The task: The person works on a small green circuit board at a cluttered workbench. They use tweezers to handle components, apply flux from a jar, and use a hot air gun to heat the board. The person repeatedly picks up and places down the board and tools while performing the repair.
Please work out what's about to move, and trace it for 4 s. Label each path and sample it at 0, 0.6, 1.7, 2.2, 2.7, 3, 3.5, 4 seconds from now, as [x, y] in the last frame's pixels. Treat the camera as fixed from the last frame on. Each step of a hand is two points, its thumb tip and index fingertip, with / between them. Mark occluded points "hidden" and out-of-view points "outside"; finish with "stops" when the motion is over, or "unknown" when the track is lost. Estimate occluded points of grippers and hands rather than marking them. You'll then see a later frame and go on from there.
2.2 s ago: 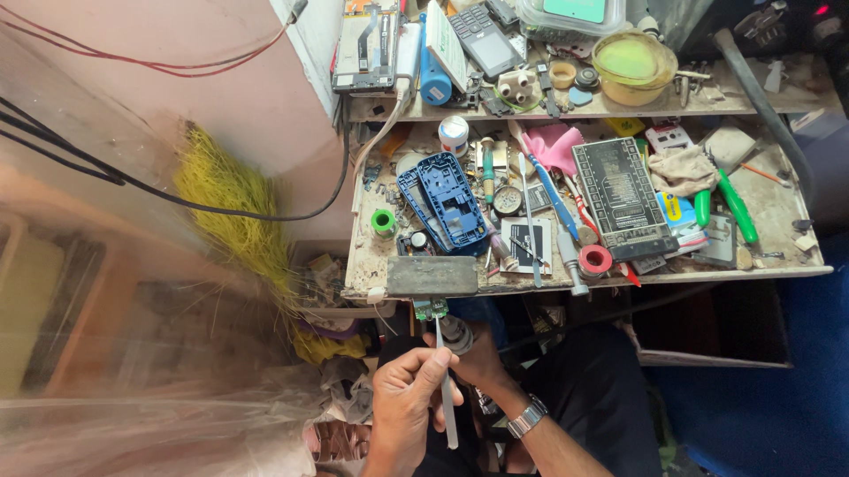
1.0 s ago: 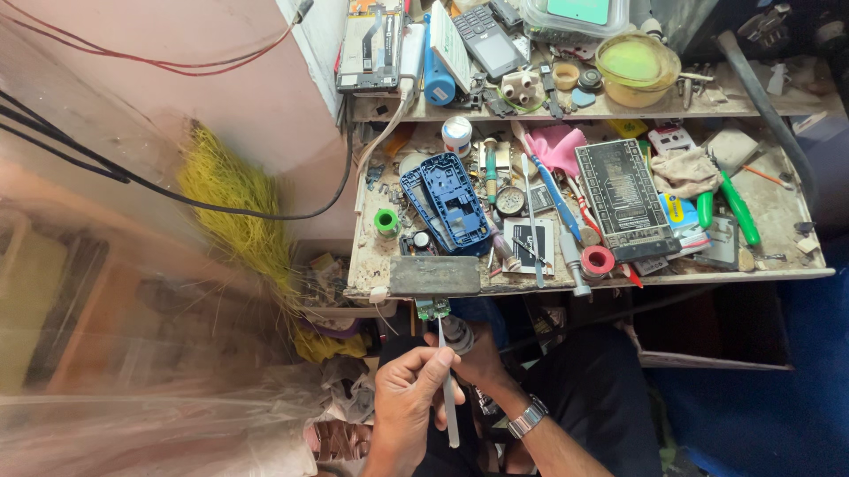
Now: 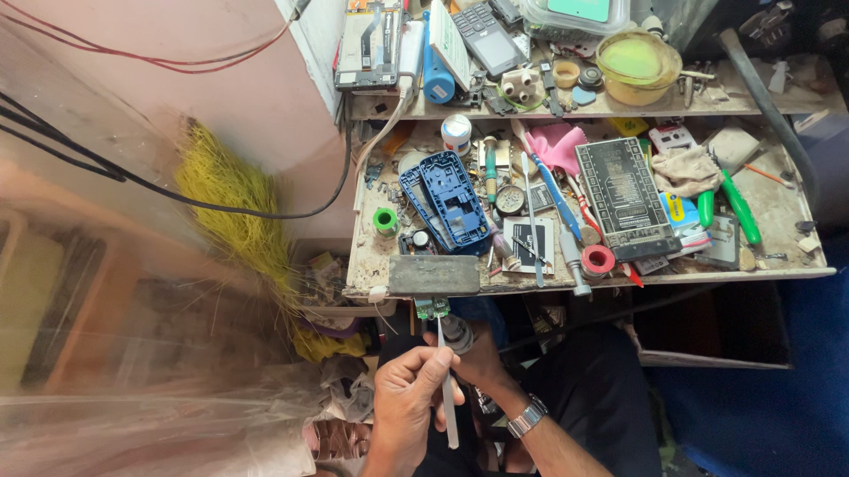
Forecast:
metal tweezers: [446, 383] [447, 384] [378, 444] [373, 415] [376, 430] [373, 452] [367, 428] [361, 407]
hot air gun: [459, 335] [459, 336] [623, 356] outside outside outside outside outside
tiny metal connector component: [439, 314] [439, 314] [376, 378] [375, 368] [376, 372] [374, 380] [366, 378] [358, 376]
left hand: [440, 354]/[455, 364] [440, 356]/[453, 366] [379, 430]/[388, 432] [378, 420]/[380, 422] [380, 431]/[382, 435] [374, 440]/[381, 444] unknown
right hand: [426, 339]/[438, 342] [427, 340]/[438, 344] [571, 402]/[578, 367] [814, 116]/[827, 90] outside [677, 16]/[718, 3] outside [830, 55]/outside

